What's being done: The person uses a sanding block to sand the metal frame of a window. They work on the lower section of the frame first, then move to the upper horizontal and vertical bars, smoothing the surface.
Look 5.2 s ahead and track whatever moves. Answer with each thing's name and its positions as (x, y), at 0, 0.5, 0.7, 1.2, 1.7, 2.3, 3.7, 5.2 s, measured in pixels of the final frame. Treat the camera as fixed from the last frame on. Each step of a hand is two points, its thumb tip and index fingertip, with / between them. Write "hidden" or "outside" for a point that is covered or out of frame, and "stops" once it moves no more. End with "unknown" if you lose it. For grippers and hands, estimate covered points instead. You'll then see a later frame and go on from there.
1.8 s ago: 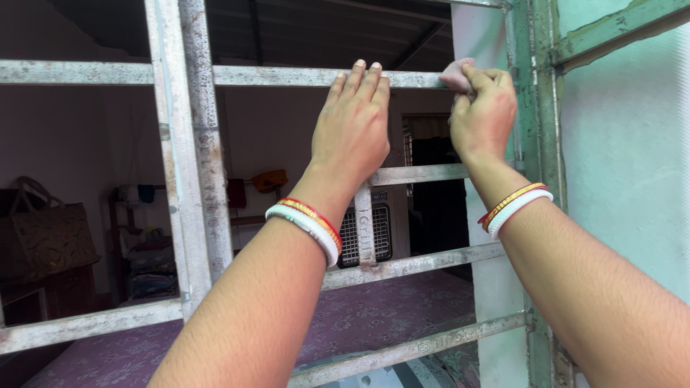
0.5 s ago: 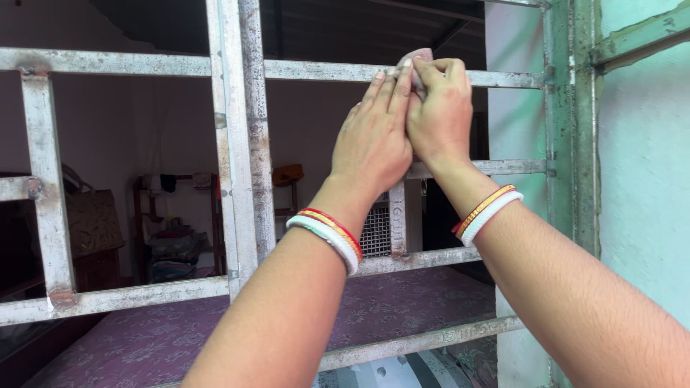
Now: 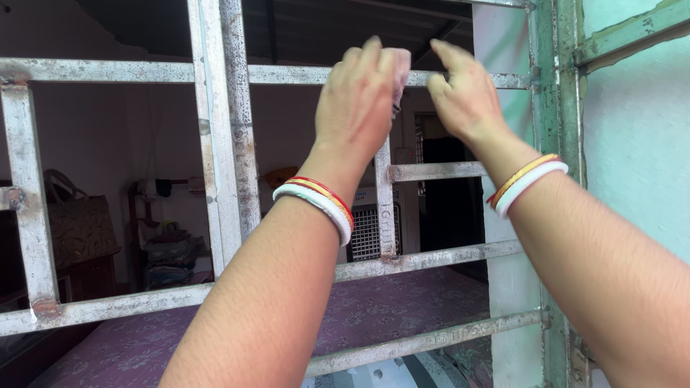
small pinkish sanding block: (398, 69) (373, 55) (390, 62) (369, 61) (322, 59) (315, 58) (271, 56) hidden
left hand: (382, 86)/(389, 67) (368, 80)/(376, 62) (383, 81)/(387, 65) (357, 88)/(361, 70) (320, 81)/(326, 60) (305, 91)/(314, 63) (257, 89)/(261, 71) (256, 118)/(263, 112)
right hand: (434, 79)/(432, 45) (430, 115)/(431, 72) (429, 114)/(432, 68) (432, 117)/(434, 73) (432, 118)/(435, 73) (431, 118)/(436, 74) (426, 115)/(432, 71) (425, 116)/(431, 71)

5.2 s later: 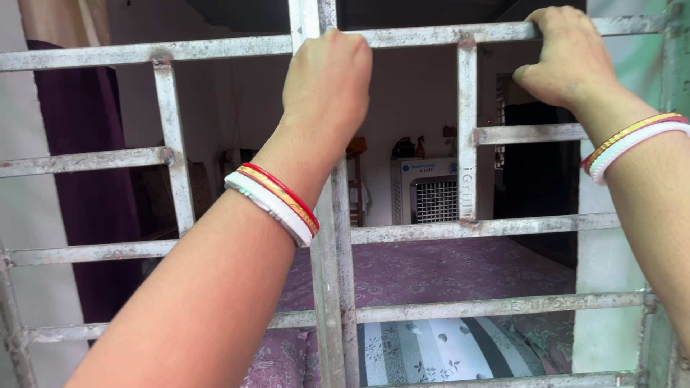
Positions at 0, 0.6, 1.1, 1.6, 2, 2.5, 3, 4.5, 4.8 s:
small pinkish sanding block: hidden (354, 49) (360, 79) (351, 98) (344, 111) (342, 112) (355, 119) (352, 152) (371, 149)
left hand: (342, 84)/(349, 77) (338, 83)/(344, 77) (339, 112)/(348, 108) (343, 143)/(346, 140) (341, 143)/(345, 141) (337, 141)/(343, 134) (337, 137)/(347, 112) (334, 184)/(335, 174) (335, 184)/(336, 179)
right hand: (523, 73)/(536, 18) (524, 75)/(535, 24) (517, 75)/(529, 28) (518, 76)/(524, 32) (521, 73)/(536, 45) (518, 72)/(541, 67) (506, 64)/(504, 57) (364, 172)/(353, 144) (394, 167)/(368, 143)

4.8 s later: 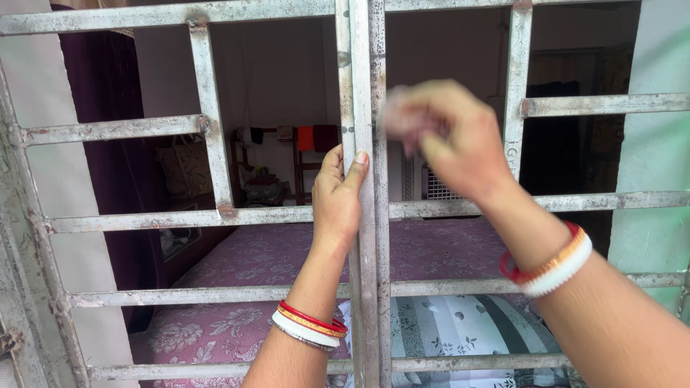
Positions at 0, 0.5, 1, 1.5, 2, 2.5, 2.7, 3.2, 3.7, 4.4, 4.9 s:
small pinkish sanding block: (401, 116) (390, 143) (392, 147) (391, 186) (391, 211) (398, 212) (434, 215) (440, 214) (453, 203) (483, 205) (514, 207)
left hand: (362, 153)/(361, 148) (363, 154)/(361, 151) (364, 151)/(360, 148) (365, 152)/(359, 149) (363, 153)/(359, 148) (364, 154)/(358, 150) (362, 152)/(357, 150) (360, 152)/(348, 146) (438, 229)/(453, 202) (440, 215)/(448, 180) (458, 211)/(457, 193)
right hand: (424, 135)/(399, 110) (422, 155)/(389, 144) (410, 178)/(379, 158) (405, 219)/(377, 197) (411, 245)/(381, 223) (420, 244)/(394, 220) (452, 231)/(428, 222) (465, 232)/(436, 218) (459, 236)/(450, 218) (502, 236)/(480, 206) (535, 239)/(512, 202)

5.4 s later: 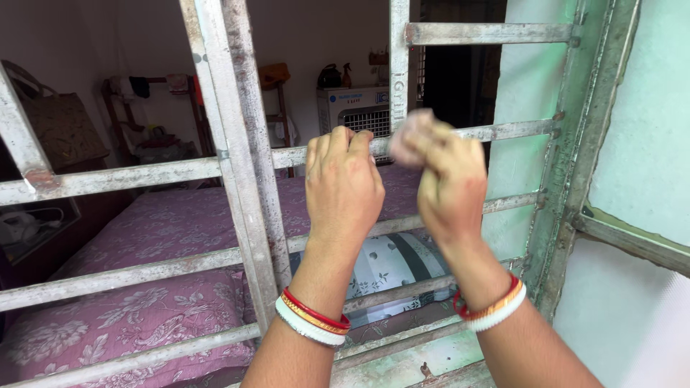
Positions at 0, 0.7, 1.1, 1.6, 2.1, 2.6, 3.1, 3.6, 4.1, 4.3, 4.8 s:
small pinkish sanding block: (411, 137) (405, 85) (407, 131) (406, 127) (401, 90) (417, 57) (415, 31) (404, 105) (394, 78) outside outside
left hand: (368, 154)/(367, 135) (368, 158)/(371, 139) (367, 160)/(370, 141) (368, 163)/(370, 145) (371, 168)/(372, 144) (370, 171)/(370, 147) (377, 165)/(370, 151) (374, 166)/(368, 152) stops
right hand: (435, 163)/(409, 133) (434, 116)/(408, 79) (436, 147)/(405, 125) (437, 148)/(408, 126) (428, 127)/(400, 91) (442, 96)/(411, 53) (445, 81)/(414, 35) (435, 124)/(399, 101) (425, 97)/(391, 74) (435, 37)/outside outside

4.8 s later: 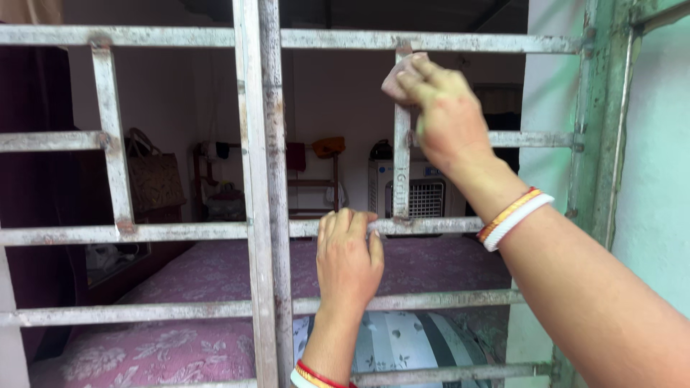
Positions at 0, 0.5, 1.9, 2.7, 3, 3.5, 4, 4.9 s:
small pinkish sanding block: (403, 78) (402, 76) (404, 65) (405, 48) (405, 47) (417, 43) (421, 111) (421, 122)
left hand: (373, 232)/(372, 216) (372, 232)/(370, 217) (370, 235)/(369, 220) (375, 197)/(373, 185) (409, 117)/(409, 76) (398, 99)/(405, 49) (403, 155)/(406, 119) (416, 193)/(404, 136)
right hand: (428, 100)/(403, 71) (426, 98)/(403, 75) (424, 88)/(401, 64) (438, 71)/(404, 48) (428, 80)/(403, 49) (442, 87)/(412, 53) (439, 144)/(413, 121) (435, 152)/(411, 123)

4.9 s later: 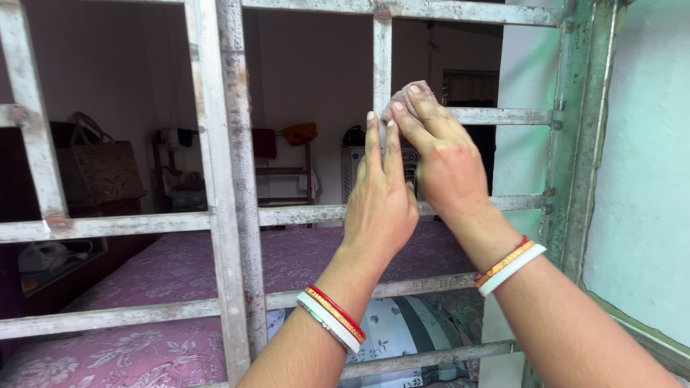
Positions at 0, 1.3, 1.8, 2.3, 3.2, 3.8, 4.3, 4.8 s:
small pinkish sanding block: (408, 103) (451, 107) (429, 110) (475, 105) (482, 116) (509, 117) (444, 108) (477, 89)
left hand: (400, 182)/(388, 118) (393, 187)/(383, 119) (391, 190)/(383, 122) (395, 187)/(387, 120) (383, 187)/(379, 124) (386, 190)/(382, 127) (441, 170)/(444, 124) (492, 117)/(461, 81)
right hand: (421, 137)/(396, 104) (476, 137)/(446, 101) (452, 140)/(425, 102) (484, 129)/(467, 102) (508, 147)/(478, 106) (529, 149)/(507, 102) (449, 147)/(442, 112) (479, 122)/(487, 92)

